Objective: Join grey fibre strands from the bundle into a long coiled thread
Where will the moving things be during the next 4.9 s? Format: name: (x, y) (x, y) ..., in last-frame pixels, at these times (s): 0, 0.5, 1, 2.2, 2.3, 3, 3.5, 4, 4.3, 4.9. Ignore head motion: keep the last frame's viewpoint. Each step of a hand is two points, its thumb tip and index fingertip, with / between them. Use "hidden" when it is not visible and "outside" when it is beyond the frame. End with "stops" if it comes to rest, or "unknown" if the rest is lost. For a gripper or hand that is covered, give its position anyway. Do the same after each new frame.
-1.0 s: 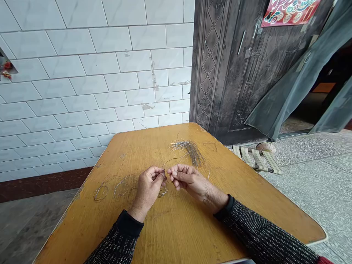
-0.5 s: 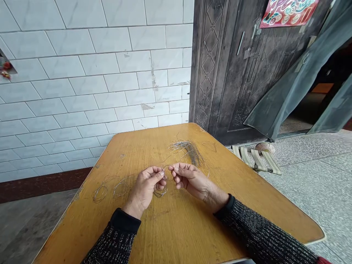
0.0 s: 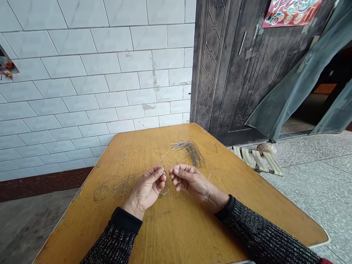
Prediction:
grey fibre strand loop: (166, 164) (166, 167) (165, 168) (171, 174) (172, 174) (173, 167) (172, 172) (172, 172) (171, 168) (171, 167)
left hand: (164, 171)/(161, 171) (167, 172)/(165, 174) (166, 171)/(162, 176) (174, 179)/(172, 182) (172, 177)/(170, 180) (167, 170)/(170, 174) (167, 175)/(168, 178) (169, 177)/(171, 181) (167, 173)/(167, 177) (166, 172)/(167, 177)
right hand: (175, 170)/(171, 174) (171, 179)/(169, 175) (169, 184)/(169, 188) (172, 174)/(169, 177) (171, 172)/(170, 173) (176, 167)/(180, 176) (176, 186)/(173, 184) (177, 183)/(177, 179) (176, 177)/(178, 177) (176, 175)/(179, 178)

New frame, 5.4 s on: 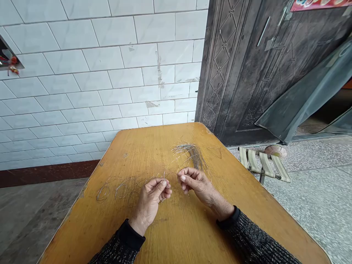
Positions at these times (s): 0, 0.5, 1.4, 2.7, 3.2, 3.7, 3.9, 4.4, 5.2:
grey fibre strand loop: (172, 177) (177, 179) (172, 179) (171, 183) (172, 185) (176, 188) (176, 188) (177, 189) (172, 188)
left hand: (167, 182)/(169, 185) (144, 168)/(149, 169) (159, 178)/(161, 178) (169, 187)/(166, 185) (174, 192)/(175, 189) (175, 194)/(177, 196) (175, 195)/(176, 198) (175, 195)/(177, 202) (169, 192)/(168, 191)
right hand: (181, 176)/(180, 178) (180, 175)/(185, 179) (176, 176)/(180, 180) (173, 184)/(175, 187) (170, 184)/(175, 187) (174, 182)/(178, 188) (174, 181)/(179, 189) (175, 182)/(181, 189) (175, 186)/(172, 183)

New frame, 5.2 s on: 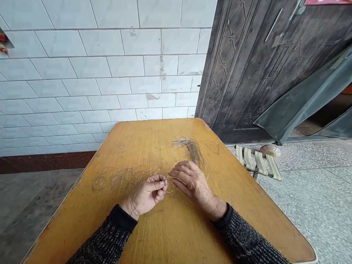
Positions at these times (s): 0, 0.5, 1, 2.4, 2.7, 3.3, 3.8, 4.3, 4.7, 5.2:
grey fibre strand loop: (169, 180) (170, 179) (170, 178) (170, 177) (169, 166) (170, 166) (170, 171) (172, 172) stops
left hand: (166, 184)/(164, 184) (165, 184)/(163, 184) (164, 177)/(167, 183) (169, 180)/(167, 182) (161, 173)/(160, 173) (163, 175)/(165, 174) (168, 179)/(168, 180) (170, 181)/(168, 182) (171, 182)/(169, 183) (170, 179)/(169, 180)
right hand: (172, 179)/(169, 176) (173, 179)/(169, 176) (173, 178)/(167, 177) (172, 178)/(166, 177) (178, 171)/(176, 164) (175, 169)/(177, 179) (174, 173)/(170, 173) (180, 175)/(175, 174) (172, 174)/(174, 179) (174, 176)/(174, 179)

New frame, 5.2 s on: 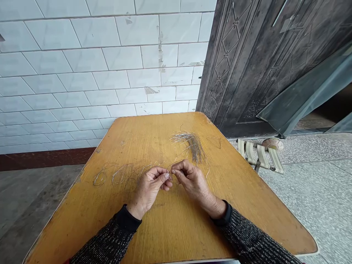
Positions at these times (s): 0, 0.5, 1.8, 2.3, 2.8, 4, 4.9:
left hand: (170, 174)/(168, 175) (171, 174)/(169, 175) (173, 178)/(169, 177) (172, 177)/(168, 176) (166, 173)/(157, 168) (172, 179)/(164, 177) (175, 181)/(171, 177)
right hand: (174, 171)/(174, 174) (171, 172)/(173, 176) (171, 173)/(174, 177) (170, 172)/(172, 174) (169, 177)/(177, 182) (171, 173)/(170, 174) (171, 173)/(172, 176)

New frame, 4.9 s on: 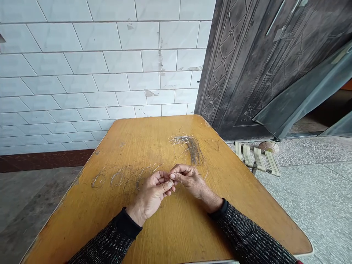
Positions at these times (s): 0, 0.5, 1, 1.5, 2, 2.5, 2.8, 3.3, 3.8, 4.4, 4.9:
grey fibre strand loop: (172, 175) (168, 167) (170, 167) (160, 178) (156, 181) (157, 188) stops
left hand: (174, 183)/(170, 179) (165, 174)/(158, 172) (157, 168)/(156, 169) (139, 160)/(138, 160) (143, 161)/(141, 161) (154, 166)/(155, 167) (156, 168)/(157, 170) stops
right hand: (170, 175)/(171, 178) (173, 169)/(173, 176) (174, 168)/(176, 177) (165, 177)/(169, 185) (163, 181)/(163, 188) (204, 150)/(202, 153) (199, 146)/(196, 146) (193, 145)/(189, 147) (185, 153)/(183, 157) (185, 148)/(182, 148) (182, 151)/(180, 151)

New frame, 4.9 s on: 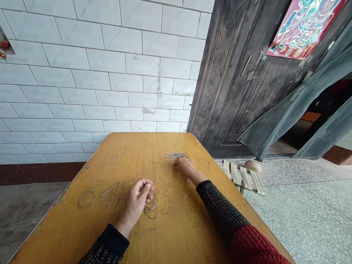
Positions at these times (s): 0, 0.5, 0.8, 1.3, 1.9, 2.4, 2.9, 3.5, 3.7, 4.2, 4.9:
grey fibre strand: (177, 166) (185, 145) (180, 158) (169, 180) (166, 180) (158, 181) (154, 180) (158, 180) (161, 180) stops
left hand: (151, 184)/(152, 187) (151, 184)/(152, 186) (151, 179)/(151, 180) (165, 182)/(165, 182) (158, 180)/(157, 180) (160, 182)/(158, 179) (160, 182)/(158, 183) (163, 184)/(162, 185) (161, 182)/(163, 183) (164, 187)/(167, 190) (165, 188)/(166, 199)
right hand: (176, 167)/(174, 168) (190, 147)/(187, 147) (187, 159)/(183, 161) (181, 177)/(176, 175) (169, 178)/(167, 181) (174, 177)/(172, 178) (176, 174)/(172, 174) (174, 176)/(170, 174) (173, 180)/(166, 177) (173, 187)/(165, 182) (169, 192)/(164, 190)

